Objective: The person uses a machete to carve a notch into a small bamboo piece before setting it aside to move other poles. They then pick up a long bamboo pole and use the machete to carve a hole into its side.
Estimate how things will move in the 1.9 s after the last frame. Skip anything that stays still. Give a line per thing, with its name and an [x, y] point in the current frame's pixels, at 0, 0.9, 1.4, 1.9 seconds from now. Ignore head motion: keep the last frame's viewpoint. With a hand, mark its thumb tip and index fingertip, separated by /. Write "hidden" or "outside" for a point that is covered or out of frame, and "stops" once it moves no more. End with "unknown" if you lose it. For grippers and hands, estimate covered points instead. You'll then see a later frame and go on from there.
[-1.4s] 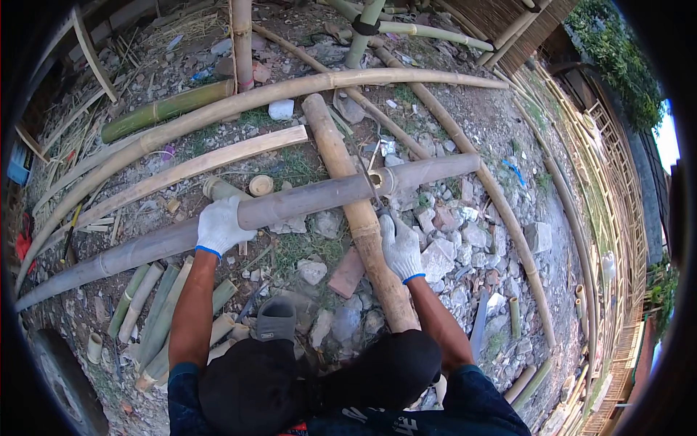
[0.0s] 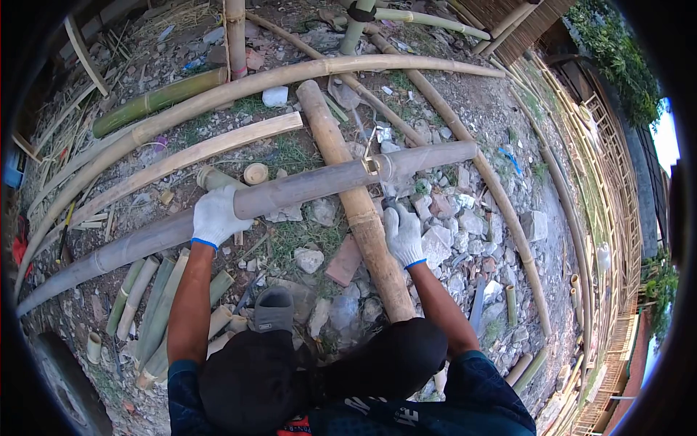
machete: [376, 174] [362, 171] [450, 149] [387, 178]
right hand: [386, 209]/[389, 202] [380, 211]/[385, 204] [438, 190]/[424, 191] [397, 201]/[388, 216]

